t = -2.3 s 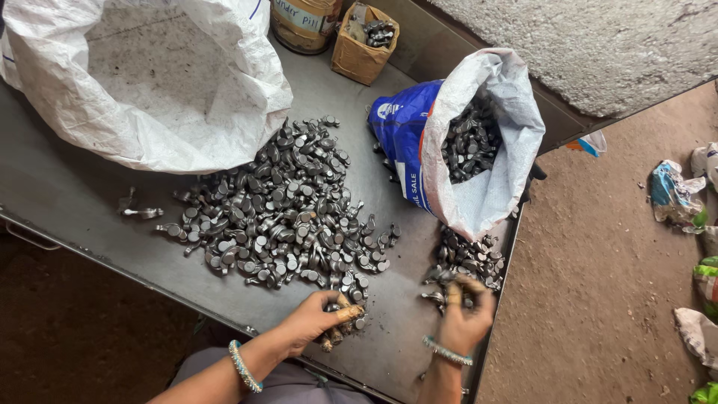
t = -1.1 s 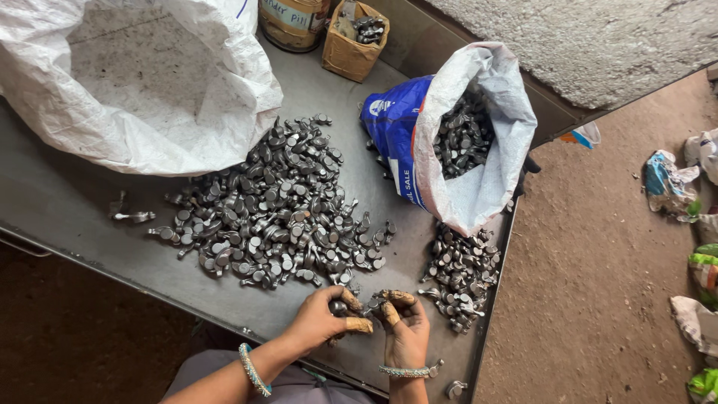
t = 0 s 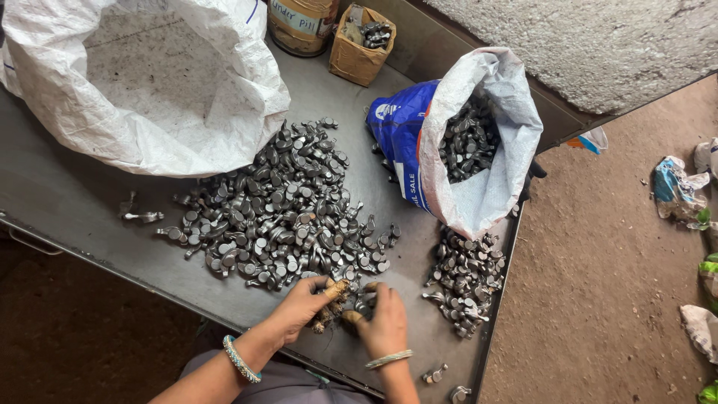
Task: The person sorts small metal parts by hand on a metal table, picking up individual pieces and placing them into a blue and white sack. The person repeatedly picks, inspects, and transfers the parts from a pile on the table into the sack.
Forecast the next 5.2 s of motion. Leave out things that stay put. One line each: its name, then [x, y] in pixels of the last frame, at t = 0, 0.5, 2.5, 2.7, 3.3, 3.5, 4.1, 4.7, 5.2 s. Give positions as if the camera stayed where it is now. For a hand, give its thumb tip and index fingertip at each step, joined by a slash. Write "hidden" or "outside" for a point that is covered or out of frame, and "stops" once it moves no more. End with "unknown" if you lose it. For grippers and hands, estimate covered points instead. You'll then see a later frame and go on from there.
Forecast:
handful of small metal parts: [328, 310] [330, 310] [318, 89] [318, 243] [342, 316] [345, 317] [336, 321] [339, 322] [334, 317]
small metal part: [365, 301] [392, 309] hidden hidden hidden hidden hidden hidden hidden
left hand: [342, 284]/[346, 287] [347, 292]/[348, 286] [349, 64]/[347, 62] [339, 242]/[343, 236] [360, 295]/[358, 302] [362, 299]/[359, 306] [357, 298]/[361, 302] [359, 294]/[362, 309] [354, 287]/[361, 299]
right hand: [350, 311]/[372, 289] [405, 308]/[399, 290] unknown

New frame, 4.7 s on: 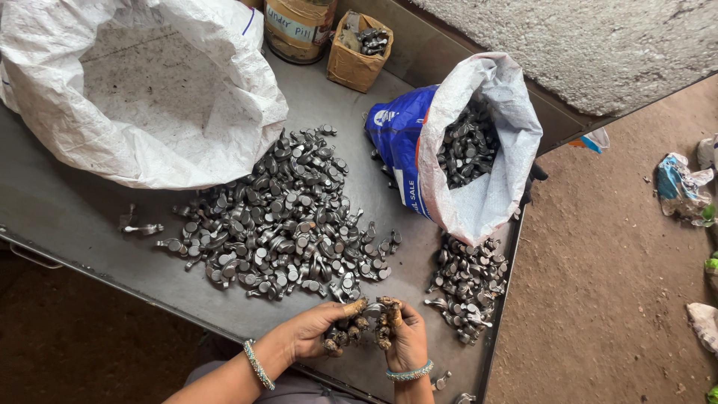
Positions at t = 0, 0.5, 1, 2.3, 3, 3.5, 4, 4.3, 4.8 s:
handful of small metal parts: [341, 330] [336, 326] [319, 302] [338, 309] [333, 347] [333, 351] [338, 352] stops
small metal part: hidden hidden [363, 272] [398, 309] hidden hidden hidden hidden hidden
small metal part: hidden hidden hidden hidden [386, 290] [397, 304] [404, 320] [402, 310] hidden
left hand: [361, 302]/[364, 317] [355, 294]/[363, 306] [339, 301]/[338, 293] [357, 310]/[357, 291] [354, 338]/[365, 331] [355, 348]/[370, 341] [360, 348]/[377, 343] [363, 351]/[376, 346] [364, 352]/[379, 346]
right hand: [394, 307]/[386, 301] [379, 324]/[377, 314] [365, 284]/[368, 262] [404, 319]/[404, 294] [381, 300]/[388, 280] [386, 305]/[396, 291] [414, 319]/[405, 303] [417, 309]/[411, 297] [387, 280]/[393, 263]

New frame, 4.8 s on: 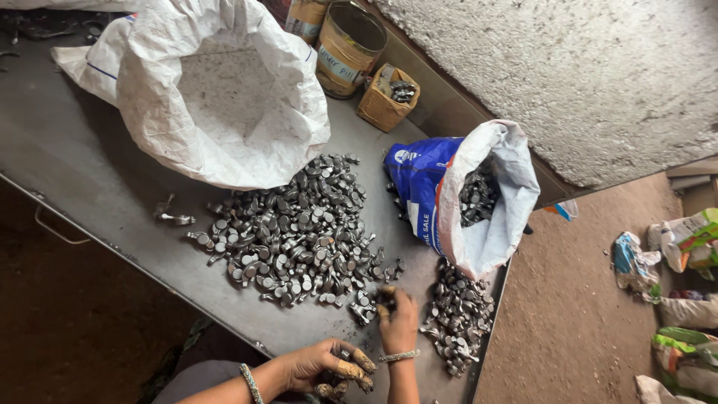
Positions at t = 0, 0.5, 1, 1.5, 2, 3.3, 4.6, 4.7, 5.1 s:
handful of small metal parts: [334, 370] [330, 371] [329, 372] [330, 376] [337, 355] [324, 333] [334, 343] stops
small metal part: hidden [390, 275] [383, 313] [384, 327] [370, 344] hidden hidden hidden hidden
small metal part: hidden hidden hidden hidden hidden [365, 327] [404, 343] [403, 343] [388, 329]
left hand: [359, 371]/[372, 368] [353, 371]/[365, 369] [352, 373]/[363, 370] [350, 377]/[361, 374] [360, 348]/[357, 352] [341, 321]/[347, 307] [352, 341]/[356, 326] [350, 339]/[355, 326] [353, 332]/[365, 329]
right hand: [380, 307]/[389, 290] [395, 296]/[397, 272] [393, 317]/[393, 303] [401, 333]/[394, 321] [384, 337]/[381, 334] [360, 341]/[370, 317] [413, 350]/[412, 321] [412, 349]/[410, 319] [397, 342]/[402, 313]

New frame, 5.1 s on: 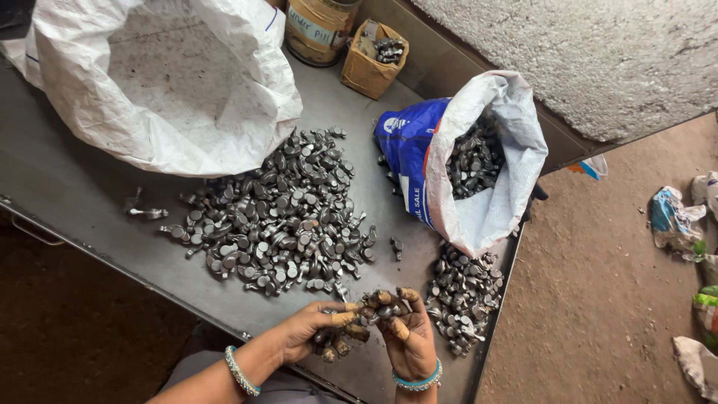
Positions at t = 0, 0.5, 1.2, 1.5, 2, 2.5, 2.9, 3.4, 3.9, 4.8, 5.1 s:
handful of small metal parts: [330, 332] [322, 334] [320, 335] [319, 336] [325, 327] [287, 314] [310, 325] [336, 328] [306, 313] [317, 322] [318, 322]
small metal part: [387, 311] [380, 319] [390, 319] [391, 329] hidden hidden hidden hidden hidden hidden hidden
small metal part: hidden hidden hidden hidden hidden [377, 313] [398, 307] [355, 296] hidden hidden hidden
small metal part: hidden hidden hidden hidden hidden hidden hidden hidden [367, 294] [383, 303] [377, 309]
left hand: [349, 315]/[364, 311] [341, 317]/[358, 314] [340, 320]/[357, 314] [340, 320]/[358, 315] [334, 301]/[346, 301] [315, 314]/[317, 288] [338, 326]/[339, 300] [339, 297]/[354, 308] [314, 285]/[327, 289] [324, 296]/[337, 303] [323, 296]/[338, 303]
right hand: [396, 323]/[401, 294] [392, 325]/[394, 290] [399, 327]/[397, 302] [403, 337]/[397, 311] [379, 322]/[381, 303] [382, 321]/[388, 301] [413, 317]/[406, 313] [378, 311]/[377, 296] [377, 301]/[382, 289] [385, 320]/[402, 310] [384, 323]/[405, 314]

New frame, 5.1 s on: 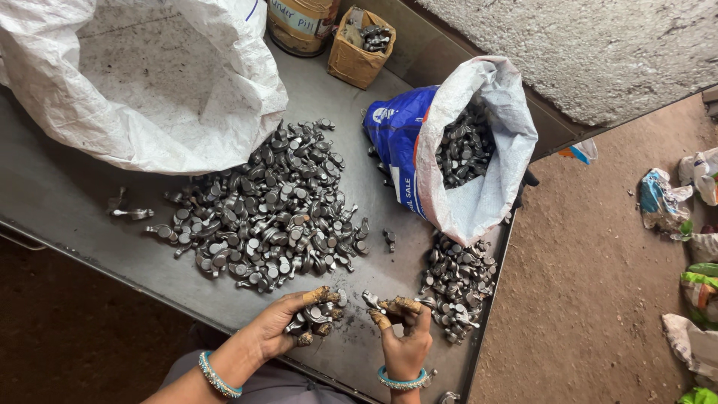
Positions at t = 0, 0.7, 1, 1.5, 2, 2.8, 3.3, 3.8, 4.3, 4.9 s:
handful of small metal parts: [313, 316] [337, 310] [429, 233] hidden hidden hidden hidden hidden hidden hidden
small metal part: [372, 301] [462, 287] hidden hidden hidden hidden hidden hidden hidden hidden
small metal part: hidden hidden hidden [381, 240] [364, 287] hidden hidden hidden hidden hidden
small metal part: hidden hidden hidden hidden hidden hidden hidden [325, 278] [355, 305] [370, 313]
left hand: [317, 290]/[332, 296] [345, 282]/[359, 292] [431, 197]/[445, 207] [421, 165]/[425, 159] [355, 293]/[351, 280] [335, 296]/[323, 278] [170, 259]/[125, 176] [207, 288]/[177, 226] [296, 291]/[265, 244] [321, 294]/[319, 248]
right hand: [379, 314]/[401, 304] [444, 274]/[460, 275] [376, 246]/[382, 233] [380, 238]/[381, 227] [379, 294]/[381, 282] [401, 296]/[400, 291] [315, 281]/[326, 247] [322, 282]/[330, 274] [365, 317]/[366, 291] [377, 325]/[396, 297]

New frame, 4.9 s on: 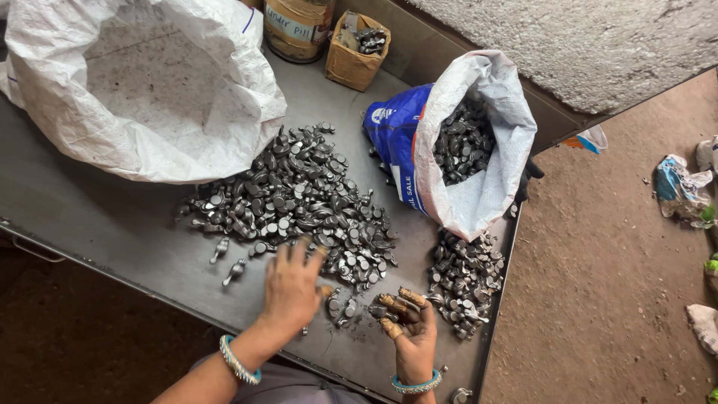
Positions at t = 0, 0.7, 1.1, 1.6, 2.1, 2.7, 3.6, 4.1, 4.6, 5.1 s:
small metal part: hidden hidden hidden [367, 306] [380, 321] [366, 317] hidden hidden hidden hidden
small metal part: hidden hidden hidden hidden hidden hidden [356, 307] [394, 319] [459, 299] hidden
left hand: [329, 295]/[325, 249] [357, 308]/[360, 305] [335, 279]/[339, 285] [312, 335]/[309, 291] [353, 310]/[343, 290] [354, 308]/[354, 307] [334, 317]/[339, 287] [339, 325]/[336, 306] [329, 312]/[317, 270] [305, 304]/[288, 262]
right hand: [386, 323]/[404, 295] [394, 320]/[385, 312] [364, 309]/[372, 298] [360, 315]/[367, 292] [382, 331]/[391, 318] [374, 333]/[385, 310] [352, 319]/[359, 301] [403, 327]/[398, 297] [442, 294]/[452, 280] [429, 284]/[429, 274]

